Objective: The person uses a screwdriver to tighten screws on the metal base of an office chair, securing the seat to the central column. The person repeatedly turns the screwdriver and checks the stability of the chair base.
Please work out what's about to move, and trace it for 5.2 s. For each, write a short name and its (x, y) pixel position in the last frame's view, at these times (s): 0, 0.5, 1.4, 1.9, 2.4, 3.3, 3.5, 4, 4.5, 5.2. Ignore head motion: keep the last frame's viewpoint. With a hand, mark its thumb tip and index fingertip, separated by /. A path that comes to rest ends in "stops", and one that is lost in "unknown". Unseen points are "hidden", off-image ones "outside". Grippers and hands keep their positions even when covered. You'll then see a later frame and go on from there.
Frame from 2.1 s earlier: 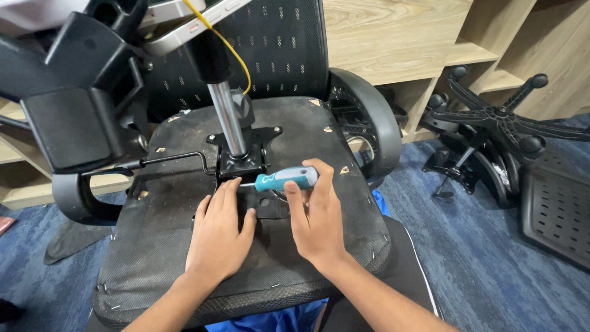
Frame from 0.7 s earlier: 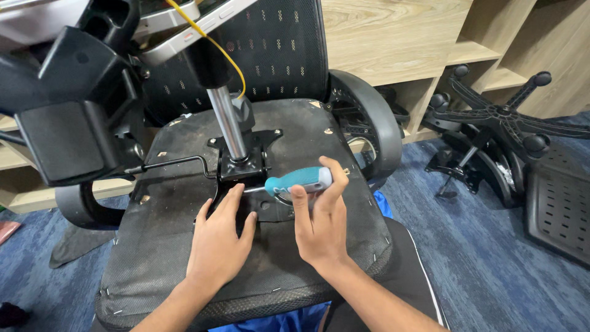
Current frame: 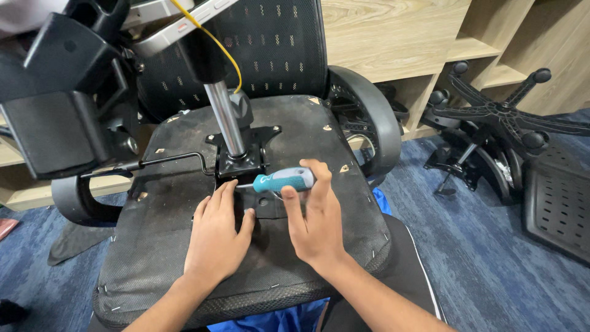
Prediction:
teal-handled screwdriver: (277, 181) (280, 179) (280, 179) (282, 178) (283, 177) (283, 178) (282, 177) (284, 151) (284, 148) (293, 176)
left hand: (250, 212)/(231, 180) (249, 211)/(232, 182) (250, 212)/(231, 181) (249, 212)/(231, 179) (250, 213)/(231, 180) (247, 214)/(231, 181) (248, 213)/(232, 182) (252, 218)/(239, 181) (245, 209)/(247, 192) (239, 211)/(236, 188)
right hand: (286, 187)/(304, 161) (291, 187)/(311, 154) (282, 185)/(306, 158) (291, 188)/(312, 154) (296, 185)/(325, 145) (291, 185)/(311, 156) (290, 180)/(311, 155) (298, 145)/(311, 109) (301, 134)/(308, 98) (308, 168)/(324, 162)

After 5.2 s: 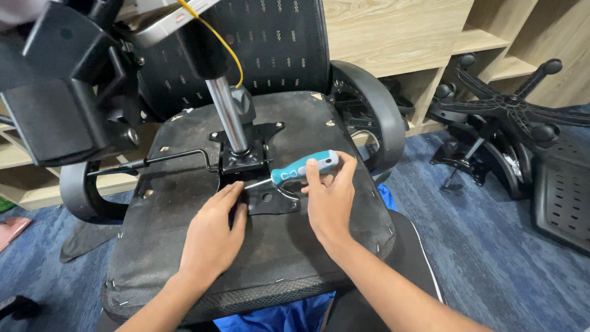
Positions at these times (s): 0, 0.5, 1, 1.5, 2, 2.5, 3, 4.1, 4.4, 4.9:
right hand: (311, 162)/(327, 156) (309, 163)/(324, 159) (312, 161)/(321, 166) (315, 168)/(331, 155) (312, 161)/(321, 167) (317, 171)/(322, 165) (315, 164)/(329, 162) (320, 172)/(325, 157) (315, 163)/(319, 170) (318, 173)/(330, 159)

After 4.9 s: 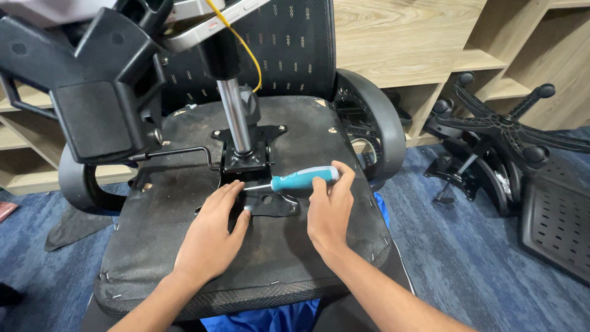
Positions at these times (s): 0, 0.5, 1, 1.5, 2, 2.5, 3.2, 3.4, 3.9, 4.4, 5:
teal-handled screwdriver: (295, 180) (293, 180) (294, 178) (293, 179) (292, 179) (292, 179) (292, 181) (292, 181) (293, 184) (288, 186) (314, 180)
right hand: (319, 178)/(331, 165) (312, 167)/(319, 173) (322, 175)/(321, 166) (315, 174)/(324, 167) (311, 169)/(320, 174) (315, 178)/(325, 165) (313, 171)/(324, 167) (317, 178)/(325, 166) (314, 174)/(325, 166) (301, 191)/(307, 171) (328, 193)/(336, 173)

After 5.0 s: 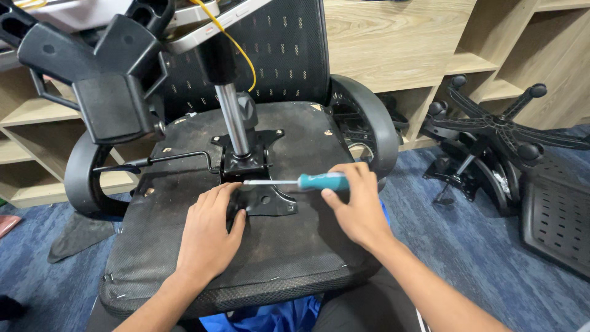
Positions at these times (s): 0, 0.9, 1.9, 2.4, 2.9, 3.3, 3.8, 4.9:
teal-handled screwdriver: (312, 182) (300, 184) (306, 194) stops
left hand: (242, 214)/(237, 185) (217, 207)/(217, 198) (103, 207)/(66, 188) (108, 205)/(77, 187) (207, 239)/(184, 204) outside/(249, 220) (241, 314)/(244, 212) (240, 311)/(244, 211)
right hand: (325, 194)/(332, 173) (295, 200)/(317, 191) (378, 159)/(405, 131) (377, 158)/(404, 132) (306, 208)/(328, 162) (279, 322)/(262, 213) (286, 307)/(266, 211) (283, 303)/(263, 213)

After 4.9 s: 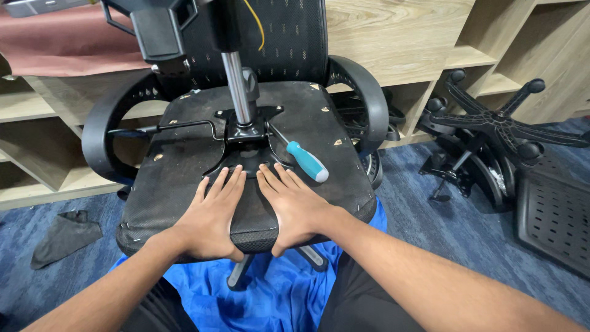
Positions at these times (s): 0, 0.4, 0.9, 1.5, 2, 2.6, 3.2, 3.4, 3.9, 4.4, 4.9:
black office chair with metal column: (250, 154) (249, 154) (250, 155) (250, 155) (250, 155) (249, 150) (246, 154) (246, 148) (252, 142) (254, 160) (256, 174)
left hand: (238, 259)/(243, 171) (239, 258)/(243, 170) (244, 259)/(244, 170) (246, 259)/(245, 170) (247, 258)/(245, 170) (244, 253)/(248, 180) (250, 270)/(250, 207) (243, 260)/(240, 197) (263, 247)/(241, 170) (259, 253)/(246, 189) (292, 327)/(285, 268)
right hand: (278, 253)/(260, 172) (279, 252)/(258, 173) (284, 250)/(260, 173) (286, 250)/(261, 173) (285, 250)/(260, 173) (281, 247)/(262, 178) (277, 262)/(267, 202) (276, 256)/(269, 192) (273, 245)/(263, 160) (279, 252)/(272, 180) (293, 263)/(285, 203)

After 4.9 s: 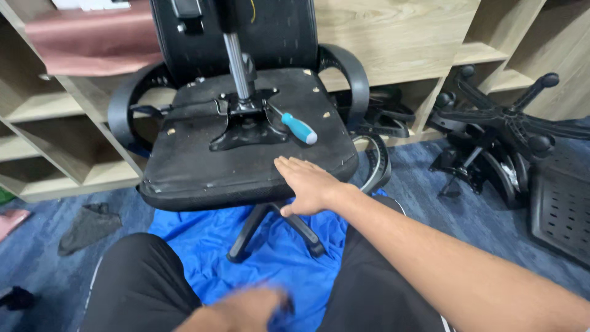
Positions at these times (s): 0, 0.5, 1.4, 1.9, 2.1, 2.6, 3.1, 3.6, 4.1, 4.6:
black office chair with metal column: (249, 127) (230, 79) (234, 106) (234, 106) (234, 106) (234, 106) (234, 106) (234, 106) (234, 106) (233, 99)
left hand: (278, 264)/(274, 213) (291, 310)/(295, 261) (274, 318)/(289, 288) (271, 322)/(284, 299) (271, 322)/(282, 302) (272, 309)/(275, 295) (259, 306)/(258, 297) (251, 255)/(252, 250) (224, 136)/(217, 105) (232, 140)/(229, 101)
right hand: (284, 213)/(277, 156) (259, 181)/(244, 103) outside/(285, 316) outside/(268, 330) outside outside/(256, 331) outside/(245, 321) (249, 270)/(254, 265) (243, 135)/(247, 119) (240, 132)/(241, 97)

